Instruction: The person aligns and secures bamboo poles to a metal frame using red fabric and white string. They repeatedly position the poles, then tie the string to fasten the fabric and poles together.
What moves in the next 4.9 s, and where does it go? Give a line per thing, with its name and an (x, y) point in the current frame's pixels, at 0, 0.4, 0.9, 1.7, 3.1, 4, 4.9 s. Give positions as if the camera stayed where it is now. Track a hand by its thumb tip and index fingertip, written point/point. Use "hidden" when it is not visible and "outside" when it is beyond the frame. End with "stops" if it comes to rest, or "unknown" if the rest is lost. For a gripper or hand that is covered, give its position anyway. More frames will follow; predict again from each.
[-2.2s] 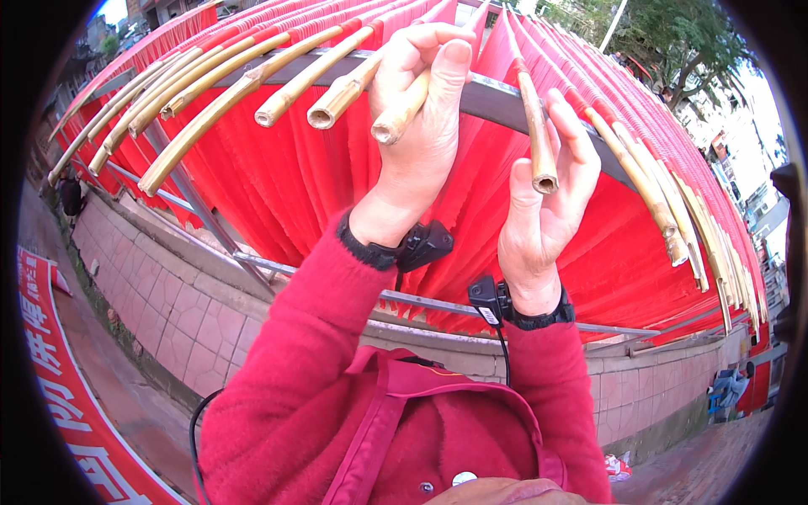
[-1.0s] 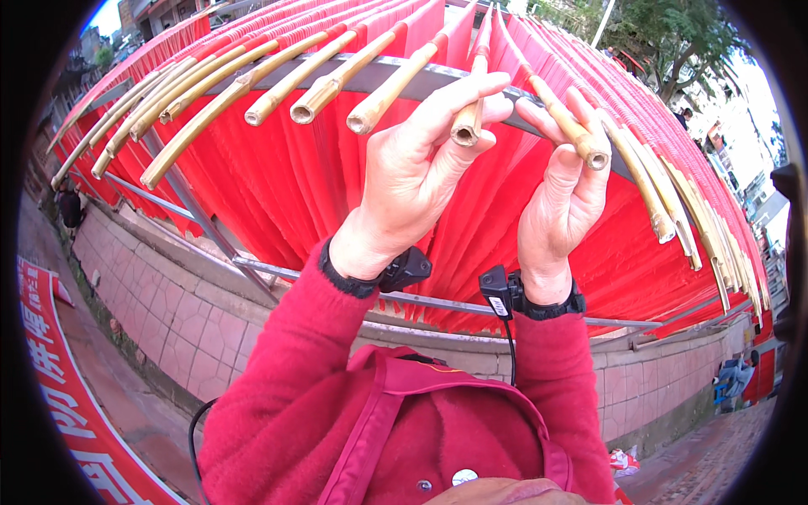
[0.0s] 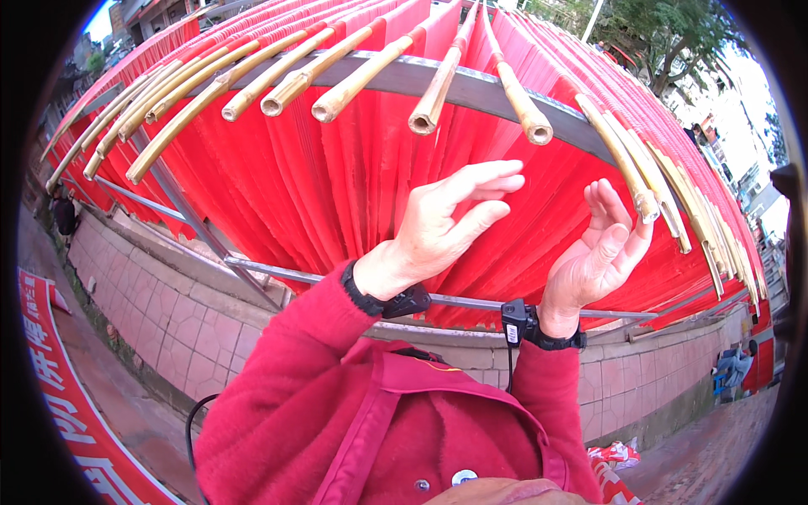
thick white-tipped bamboo pole with red fabric: (617, 154) (603, 147) (570, 137) (565, 128) stops
short thin bamboo pole with red fabric: hidden hidden (643, 173) (657, 184) (618, 166) (614, 166) (623, 169)
slim pale bamboo pole with red fabric: hidden hidden hidden (666, 189) (666, 189) (651, 183) (647, 183)
left hand: (501, 205)/(509, 155) (596, 191)/(614, 130) (554, 183)/(572, 124) (649, 232)/(677, 196) (618, 196)/(627, 178) (614, 198)/(629, 177) (626, 196)/(636, 175)
right hand: (625, 227)/(640, 189) (619, 201)/(629, 153) (573, 190)/(582, 132) (642, 245)/(665, 197) (623, 254)/(661, 203) (601, 258)/(656, 202) (642, 260)/(687, 222)

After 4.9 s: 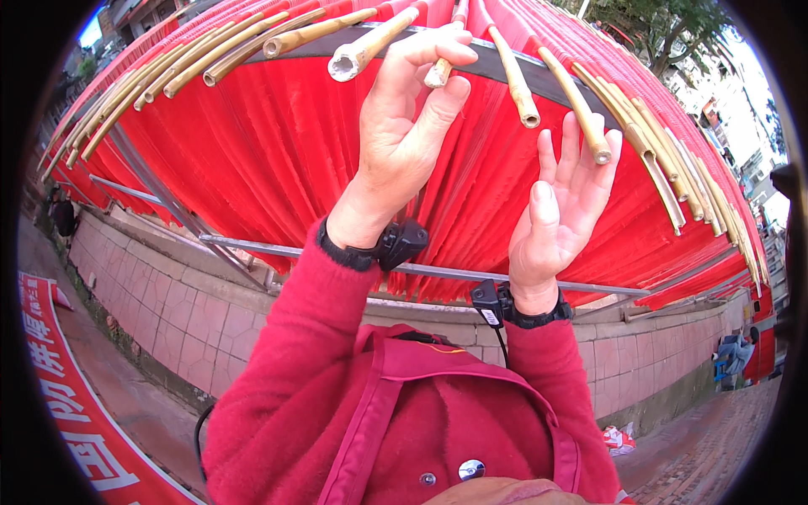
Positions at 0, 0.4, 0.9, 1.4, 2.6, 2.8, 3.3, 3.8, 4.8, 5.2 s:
smooth bamboo pole with red fabric: (576, 101) (569, 98) (560, 93) stops
split bamboo pole with red fabric: (638, 143) (638, 143) (638, 143) (634, 140) (618, 128) (611, 127) (606, 124) (561, 116) stops
short bamboo pole with red fabric: hidden hidden hidden (652, 131) (652, 131) (652, 131) (651, 130) (628, 117) (620, 115) (620, 115)
left hand: (463, 87)/(463, 56) (458, 77)/(466, 57) (458, 85)/(464, 48) (497, 168)/(495, 110) (562, 230)/(566, 140) (560, 222)/(570, 157) (651, 196)/(645, 134) (613, 195)/(613, 130) (553, 182)/(553, 160) (550, 189)/(545, 154)
right hand: (540, 181)/(617, 132) (528, 184)/(611, 125) (518, 194)/(604, 132) (602, 208)/(661, 167) (542, 215)/(616, 156) (579, 218)/(652, 181) (600, 230)/(659, 175) (570, 227)/(626, 164) (580, 191)/(585, 165) (579, 171)/(573, 157)

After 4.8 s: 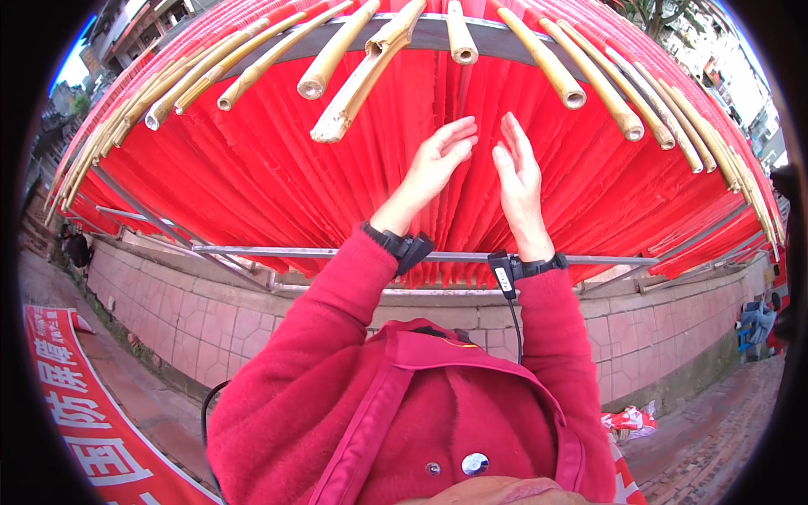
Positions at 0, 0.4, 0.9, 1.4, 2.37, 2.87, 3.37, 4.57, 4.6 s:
left hand: (469, 142)/(473, 118) (485, 152)/(477, 114) (486, 185)/(472, 153) (541, 276)/(542, 263) (644, 323)/(645, 317) (675, 308)/(673, 302) (692, 288)/(690, 283) (689, 257)/(684, 253) (689, 256)/(684, 252)
right hand: (499, 145)/(509, 115) (511, 125)/(513, 113) (530, 200)/(535, 183) (578, 269)/(568, 278) (661, 319)/(656, 318) (686, 305)/(682, 304) (709, 288)/(705, 287) (716, 257)/(712, 258) (715, 256)/(712, 257)

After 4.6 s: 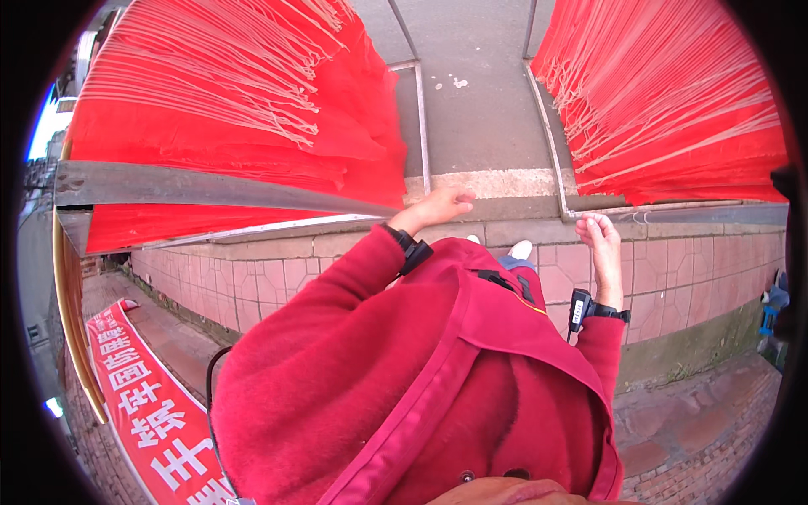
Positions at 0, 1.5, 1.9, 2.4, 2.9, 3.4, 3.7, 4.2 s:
left hand: (469, 207)/(473, 194) (290, 138)/(285, 133) (287, 137)/(289, 137) (297, 134)/(294, 136) (298, 158)/(299, 148) (314, 127)/(304, 139) (300, 121)/(287, 139) (285, 127)/(280, 134)
right hand: (588, 218)/(582, 215) (320, 106)/(309, 115) (306, 126)/(296, 135) (287, 123)/(282, 136) (293, 114)/(294, 129) (306, 116)/(305, 131) (310, 116)/(304, 132) (298, 125)/(293, 131)

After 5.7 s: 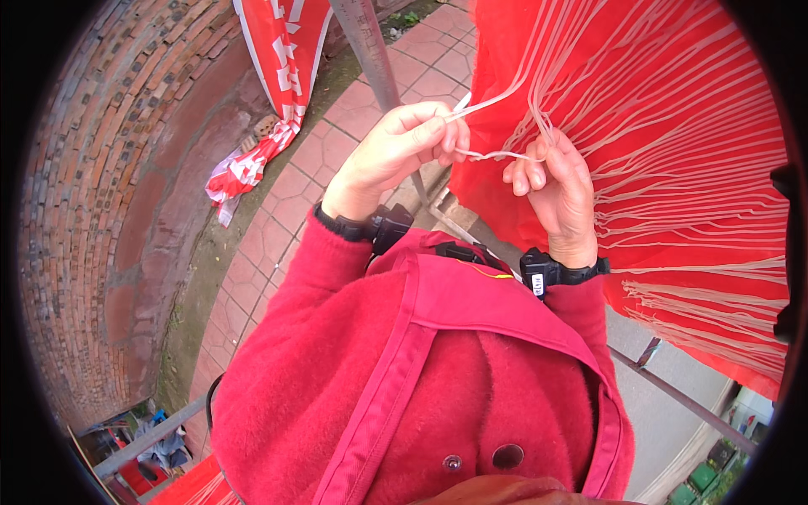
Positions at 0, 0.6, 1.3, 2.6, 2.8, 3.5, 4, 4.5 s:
bunch of white strings: (508, 124) (511, 137) (512, 131) (512, 132) (513, 129) (524, 136) (518, 116) (518, 115)
left hand: (443, 121)/(446, 147) (504, 149)/(510, 133) (496, 124)/(498, 126) (492, 115)/(496, 116) (491, 113)/(496, 117) (512, 141)/(511, 147) (486, 132)/(489, 146) (479, 149)/(482, 162)
right hand: (550, 140)/(544, 152) (504, 162)/(501, 148) (529, 138)/(511, 134) (565, 157)/(549, 154) (551, 161)/(546, 150) (534, 149)/(540, 139) (550, 150)/(558, 142) (551, 151)/(561, 144)

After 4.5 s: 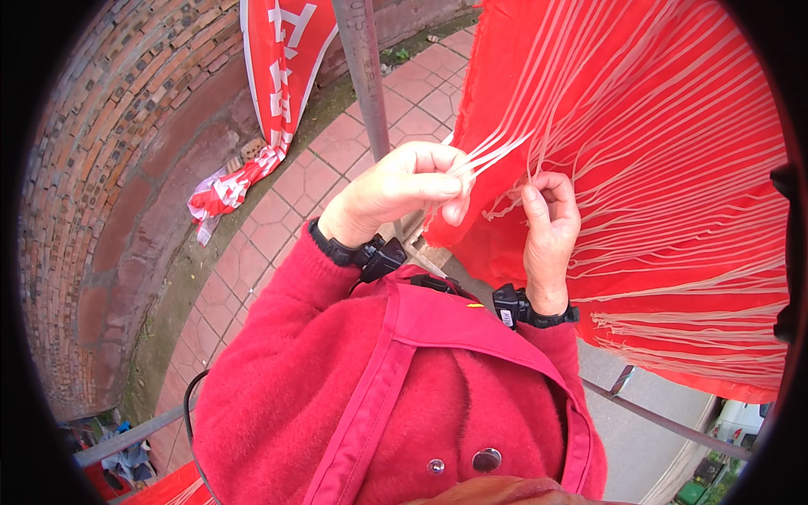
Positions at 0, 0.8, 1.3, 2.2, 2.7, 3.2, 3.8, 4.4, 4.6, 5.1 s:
bunch of white strings: (492, 157) (503, 161) (500, 155) (485, 132) (487, 154) (478, 160) (483, 145) (508, 168) (528, 183) (531, 190)
left hand: (457, 185)/(458, 197) (508, 167)/(505, 157) (495, 155)/(500, 155) (477, 155)/(477, 141) (478, 171)/(481, 156) (480, 177)/(481, 159) (478, 160)/(472, 136) (479, 179)/(481, 153) (500, 193)/(507, 169) (508, 185)/(510, 176)
right hand: (521, 189)/(530, 182) (501, 187)/(502, 177) (512, 179)/(519, 168) (564, 217)/(560, 211) (503, 200)/(510, 189) (472, 211)/(475, 189) (502, 190)/(520, 167) (508, 186)/(515, 188) (513, 207)/(518, 204) (516, 232)/(513, 222)

